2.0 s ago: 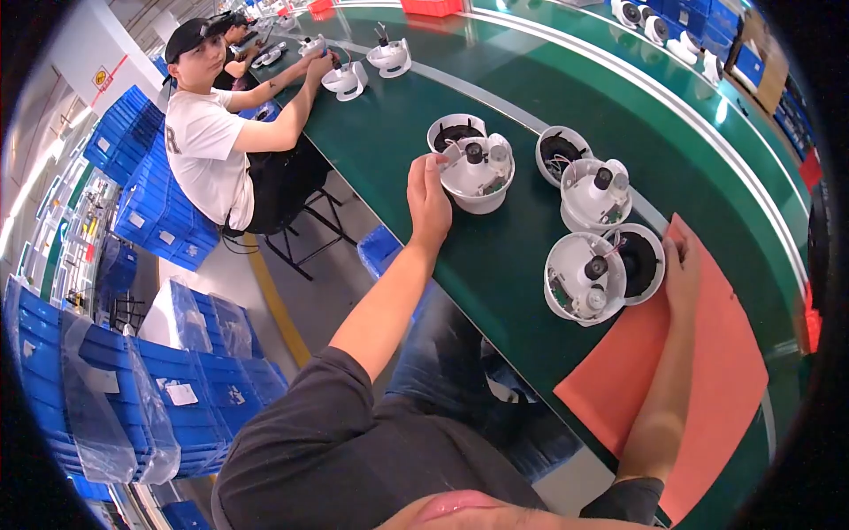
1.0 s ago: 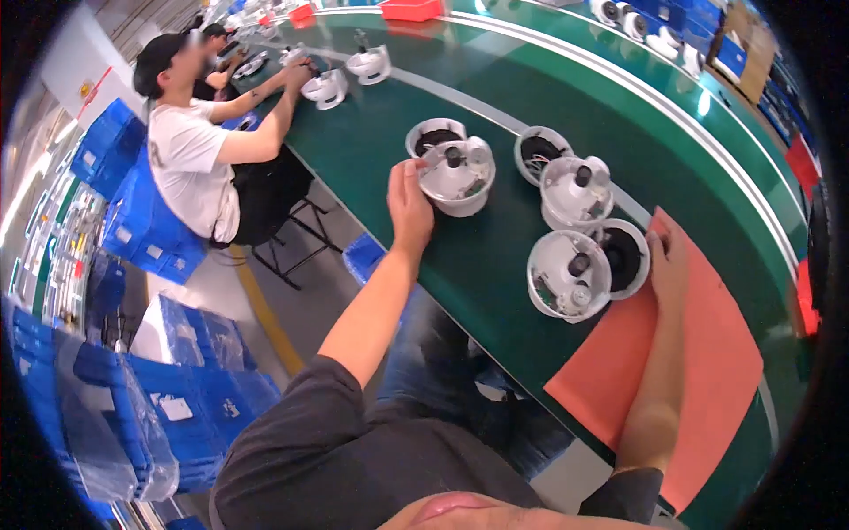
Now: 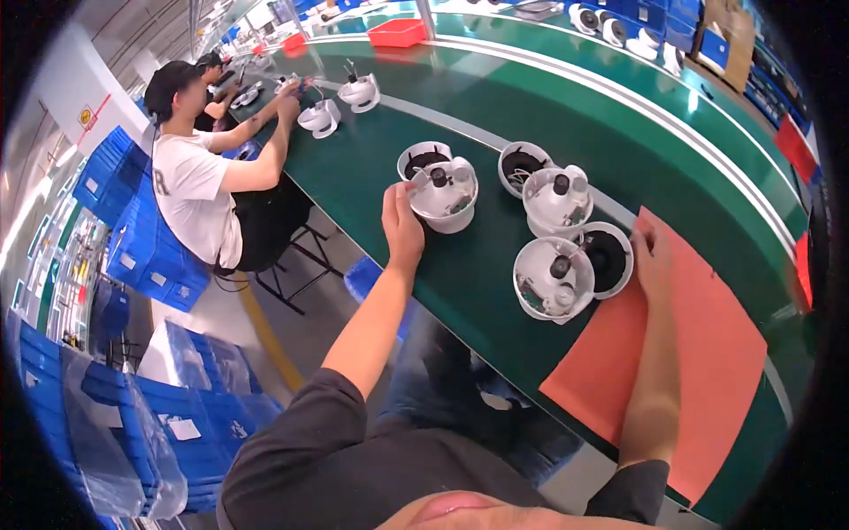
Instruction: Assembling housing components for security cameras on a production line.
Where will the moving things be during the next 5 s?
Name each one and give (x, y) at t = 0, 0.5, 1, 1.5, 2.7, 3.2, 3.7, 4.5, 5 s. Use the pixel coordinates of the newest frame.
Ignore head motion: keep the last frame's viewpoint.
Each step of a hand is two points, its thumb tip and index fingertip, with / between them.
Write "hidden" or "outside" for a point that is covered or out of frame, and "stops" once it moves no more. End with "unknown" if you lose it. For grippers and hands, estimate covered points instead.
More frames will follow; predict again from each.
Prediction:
left hand: (399, 188)/(413, 187) (405, 191)/(413, 187) (386, 186)/(402, 180) stops
right hand: (636, 232)/(642, 216) (637, 232)/(644, 213) (628, 229)/(639, 211) (627, 230)/(637, 211) (626, 245)/(621, 226) (626, 232)/(619, 222) (625, 235)/(616, 221) (631, 236)/(621, 219) (634, 238)/(626, 217)

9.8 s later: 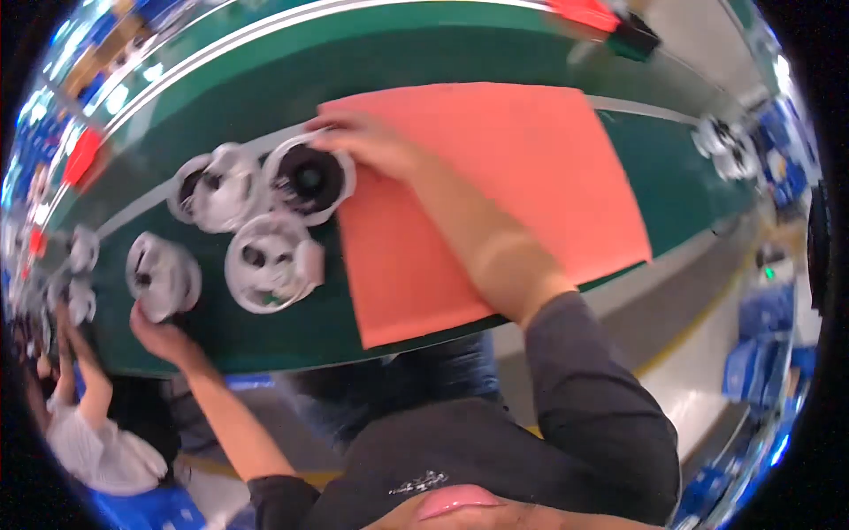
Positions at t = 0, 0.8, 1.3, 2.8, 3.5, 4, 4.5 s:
white dome cover with black insert: (309, 178) (284, 201) (316, 180) (325, 164) (327, 166) (321, 180) (315, 185)
left hand: (143, 323)/(133, 310) (139, 328)/(130, 319) (141, 320)/(148, 305) (144, 307)/(148, 300) (142, 313)/(146, 301) (142, 315)/(144, 303) (138, 320)/(142, 307)
right hand: (299, 149)/(293, 132) (287, 168)/(283, 152) (324, 148)/(312, 133) (317, 137)/(302, 115) (335, 135)/(323, 118) (321, 148)/(316, 138) (313, 155)/(309, 144)

